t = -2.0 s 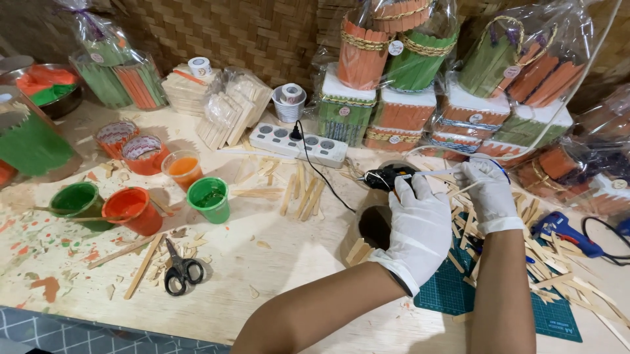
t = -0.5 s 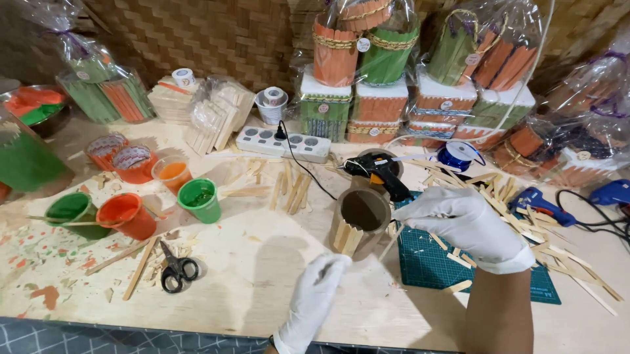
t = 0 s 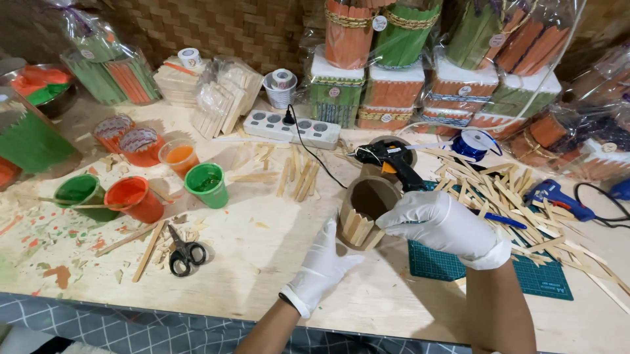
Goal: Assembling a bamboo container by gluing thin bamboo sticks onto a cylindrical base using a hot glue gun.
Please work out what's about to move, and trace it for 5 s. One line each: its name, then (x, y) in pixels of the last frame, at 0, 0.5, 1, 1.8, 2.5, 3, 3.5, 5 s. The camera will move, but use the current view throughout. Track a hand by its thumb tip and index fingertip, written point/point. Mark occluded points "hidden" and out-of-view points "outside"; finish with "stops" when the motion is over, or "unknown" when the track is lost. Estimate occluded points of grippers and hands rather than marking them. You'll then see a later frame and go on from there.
black hot glue gun: (392, 160) (392, 160) (392, 160) (392, 160) (392, 160) (392, 160) (392, 160) (375, 155)
thin bamboo stick: hidden hidden hidden hidden hidden hidden (285, 171) (329, 183)
left hand: (365, 253)/(340, 210) (366, 248)/(342, 209) (365, 245)/(343, 212) (365, 246)/(341, 209) (370, 250)/(341, 206) (367, 248)/(344, 210) (295, 196)/(287, 188) (323, 188)/(322, 193)
right hand: (388, 235)/(378, 223) (382, 234)/(371, 222) (379, 230)/(372, 222) (381, 231)/(375, 214) (368, 234)/(373, 219) (367, 232)/(367, 219) (411, 207)/(403, 190) (371, 177)/(395, 147)

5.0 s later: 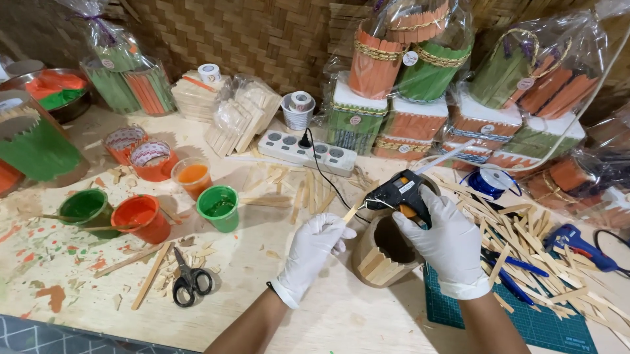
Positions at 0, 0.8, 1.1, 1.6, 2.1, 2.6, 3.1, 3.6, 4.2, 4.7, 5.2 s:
black hot glue gun: (401, 194) (400, 193) (402, 192) (397, 191) (417, 185) (417, 193) stops
thin bamboo stick: (348, 216) (350, 215) (351, 215) (354, 214) (337, 190) (393, 254) (414, 281) (401, 277) stops
left hand: (344, 223)/(342, 229) (344, 226)/(344, 230) (345, 226)/(344, 229) (343, 225)/(343, 229) (326, 217)/(325, 221) (356, 262)/(353, 265) (391, 294)/(352, 217) (392, 305)/(363, 228) (389, 295)/(359, 226) stops
right hand: (396, 217)/(422, 187) (400, 216)/(423, 188) (404, 213)/(427, 188) (404, 210)/(418, 184) (412, 197)/(440, 191) (430, 252)/(429, 239) (439, 279)/(432, 273) (413, 268)/(410, 269) (416, 271)/(418, 278) (415, 269)/(423, 281) (414, 270)/(416, 276)

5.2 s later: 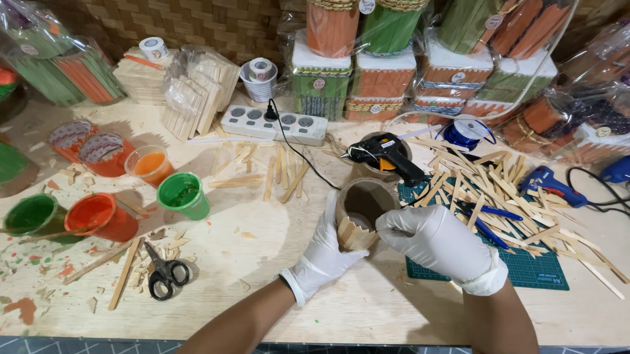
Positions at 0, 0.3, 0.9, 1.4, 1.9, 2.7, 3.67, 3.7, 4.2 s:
thin bamboo stick: hidden hidden hidden hidden hidden hidden (291, 183) (290, 179) (306, 165)
left hand: (370, 258)/(335, 194) (373, 259)/(337, 192) (383, 256)/(340, 192) (377, 253)/(335, 196) (389, 249)/(341, 199) (391, 260)/(346, 193) (282, 197)/(275, 195) (278, 196)/(271, 195) (301, 191)/(299, 190)
right hand: (386, 234)/(388, 240) (385, 246)/(384, 227) (374, 241)/(372, 225) (374, 242)/(369, 225) (373, 243)/(370, 224) (371, 245)/(372, 226) (388, 169)/(410, 144) (388, 169)/(412, 143) (374, 169)/(403, 149)

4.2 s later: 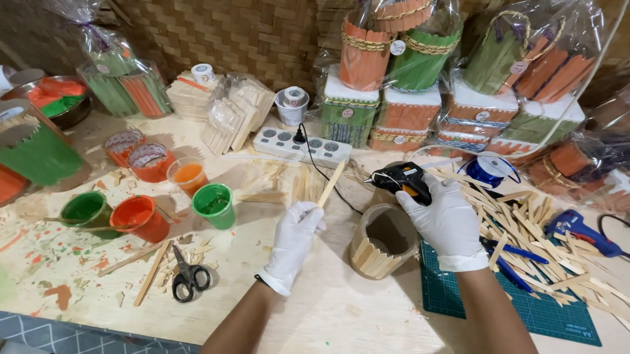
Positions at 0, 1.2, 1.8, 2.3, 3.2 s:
black hot glue gun: (402, 181) (382, 188) (387, 183) (384, 186) (381, 184)
thin bamboo stick: (330, 187) (338, 213) stops
left hand: (323, 210)/(320, 210) (336, 221)/(332, 221) stops
right hand: (395, 196)/(424, 179) (384, 211)/(405, 181) (390, 206)/(410, 178) (388, 210)/(406, 180) (392, 204)/(400, 178)

